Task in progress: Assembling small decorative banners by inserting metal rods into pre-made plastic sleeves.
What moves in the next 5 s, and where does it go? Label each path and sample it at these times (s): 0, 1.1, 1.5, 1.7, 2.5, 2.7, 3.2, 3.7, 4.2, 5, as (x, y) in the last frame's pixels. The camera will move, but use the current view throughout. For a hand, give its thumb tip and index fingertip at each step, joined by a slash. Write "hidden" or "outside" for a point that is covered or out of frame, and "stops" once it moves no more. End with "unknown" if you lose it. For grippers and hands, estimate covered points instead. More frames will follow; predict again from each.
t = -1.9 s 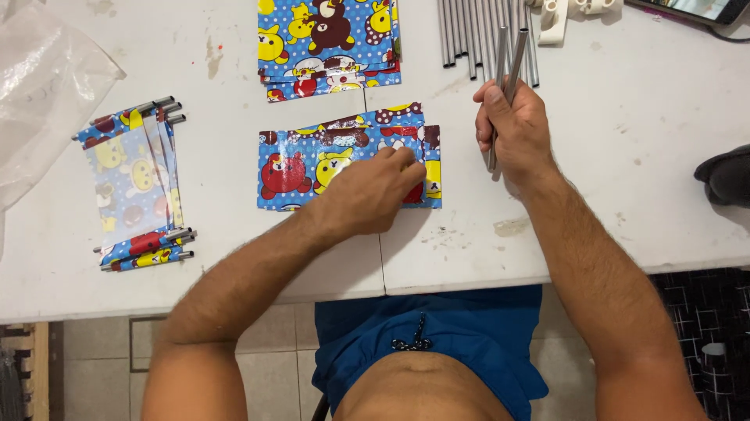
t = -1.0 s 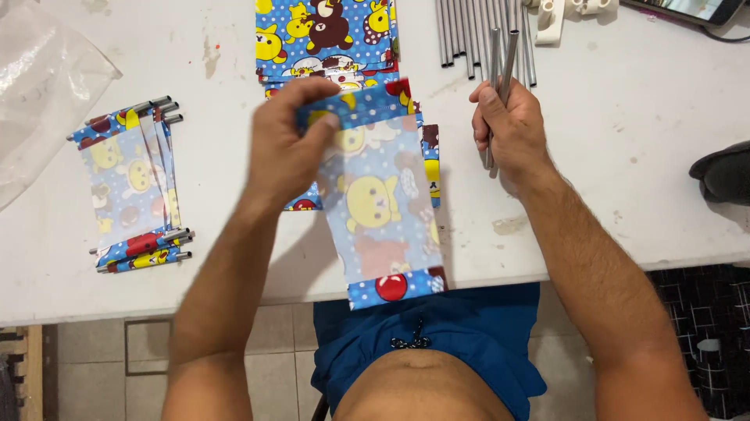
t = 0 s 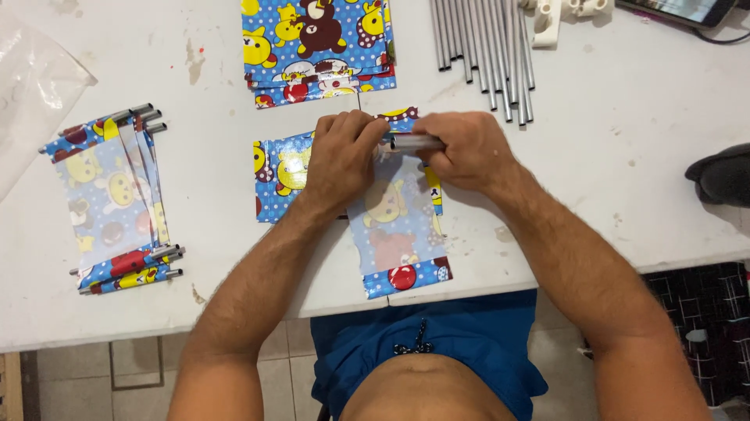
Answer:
blue cartoon-print plastic sleeve: (396, 216) (371, 218) (353, 224) (352, 228) (348, 227) (351, 229) (349, 231) (349, 232) (344, 231) (348, 226)
silver metal rod: (420, 139) (430, 122) (426, 117) (428, 119) (416, 130) (416, 130) (421, 127) (418, 129) (413, 136) (406, 141)
silver metal rod: (422, 146) (432, 126) (417, 120) (440, 121) (437, 132) (436, 132) (437, 129) (435, 133) (429, 141) (420, 164)
left hand: (373, 132)/(389, 128) (384, 139)/(390, 135) (378, 136)/(382, 126) (377, 145)/(378, 121) (379, 157)/(382, 132) (382, 158)/(383, 126) (374, 146)/(383, 133) (372, 146)/(383, 134) (379, 148)/(384, 143) (389, 150)/(382, 142)
right hand: (421, 132)/(414, 129) (432, 119)/(428, 125) (443, 123)/(436, 119) (446, 117)/(435, 116) (446, 117)/(437, 117) (445, 117)/(434, 117) (449, 112)/(438, 115) (441, 116)/(433, 117) (439, 117)/(430, 122) (423, 135)/(424, 138)

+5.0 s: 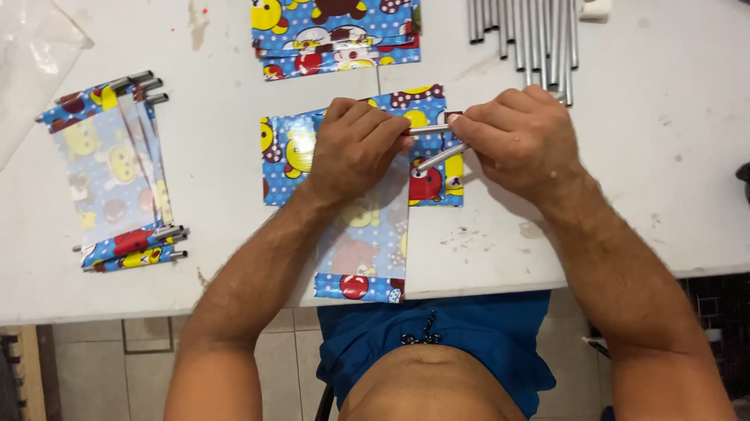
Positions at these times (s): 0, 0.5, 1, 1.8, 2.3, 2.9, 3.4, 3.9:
blue cartoon-print plastic sleeve: (366, 220) (368, 226) (395, 230) (395, 205) (398, 188) (403, 172) (398, 170) (394, 169)
silver metal rod: (434, 129) (440, 143) (445, 144) (418, 125) (407, 104) (428, 103) (419, 112) (422, 107)
silver metal rod: (448, 154) (437, 161) (439, 164) (477, 109) (488, 89) (506, 89) (498, 241) (470, 263)
left hand: (415, 138)/(406, 128) (426, 147)/(421, 136) (424, 145)/(420, 142) (384, 126)/(386, 113) (375, 107)/(368, 90) (428, 266)/(435, 248) (416, 242)/(412, 239) (419, 245)/(414, 241)
right hand: (454, 123)/(455, 126) (443, 141)/(446, 140) (440, 141)/(446, 138) (468, 113)/(468, 107) (468, 111)/(484, 83) (514, 91)/(501, 89) (498, 227)/(491, 215) (477, 246)/(471, 237)

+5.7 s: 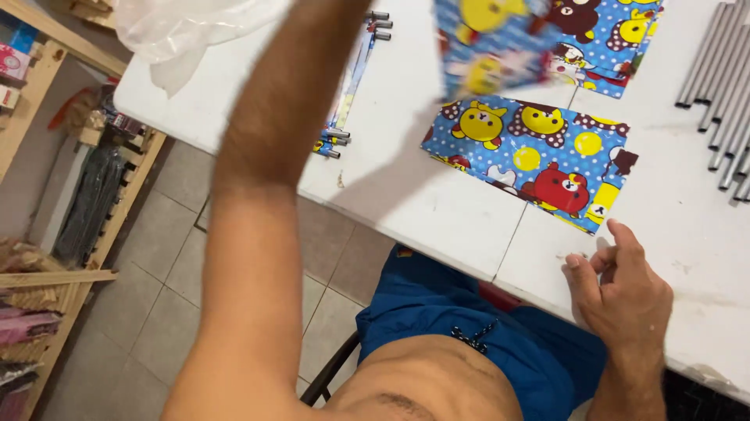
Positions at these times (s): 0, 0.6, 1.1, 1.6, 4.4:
blue cartoon-print plastic sleeve: hidden (322, 23) (355, 62) stops
silver metal rod: hidden outside (443, 2) stops
silver metal rod: hidden (312, 65) (335, 112) stops
right hand: (573, 256)/(613, 219) (564, 264)/(601, 230) (636, 283)/(656, 273) outside unknown

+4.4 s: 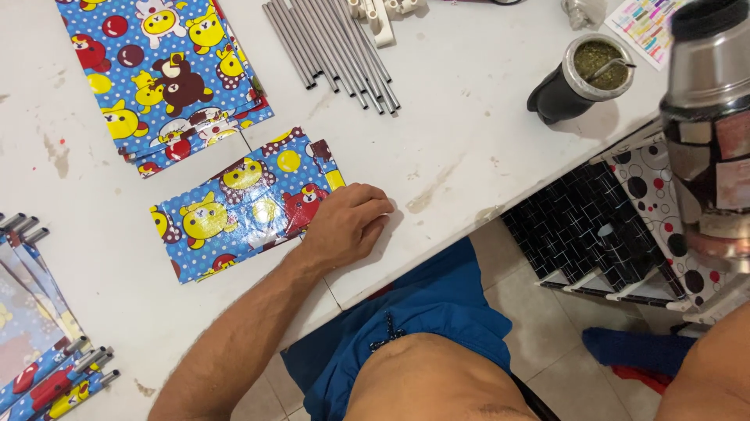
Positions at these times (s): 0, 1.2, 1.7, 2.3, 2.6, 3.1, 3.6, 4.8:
black mate cup with metal straw: (581, 80) (581, 80) (581, 78) (498, 205) (473, 256) (464, 267) (465, 274) (596, 72)

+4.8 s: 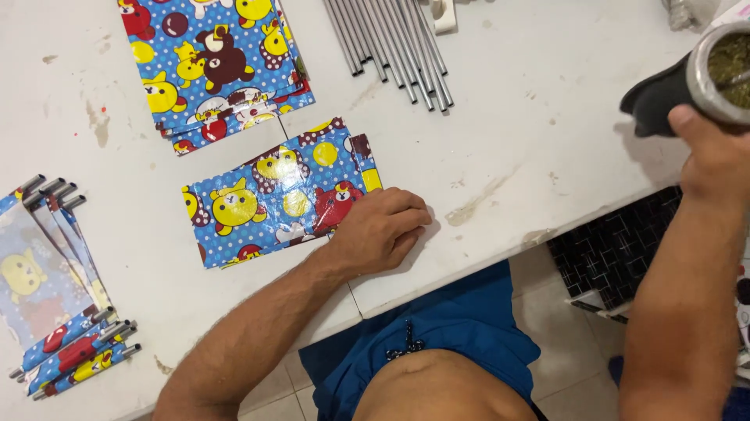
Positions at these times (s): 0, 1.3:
black mate cup with metal straw: (701, 82) (614, 107)
right hand: (673, 112)/(723, 74) (361, 152)/(356, 147)

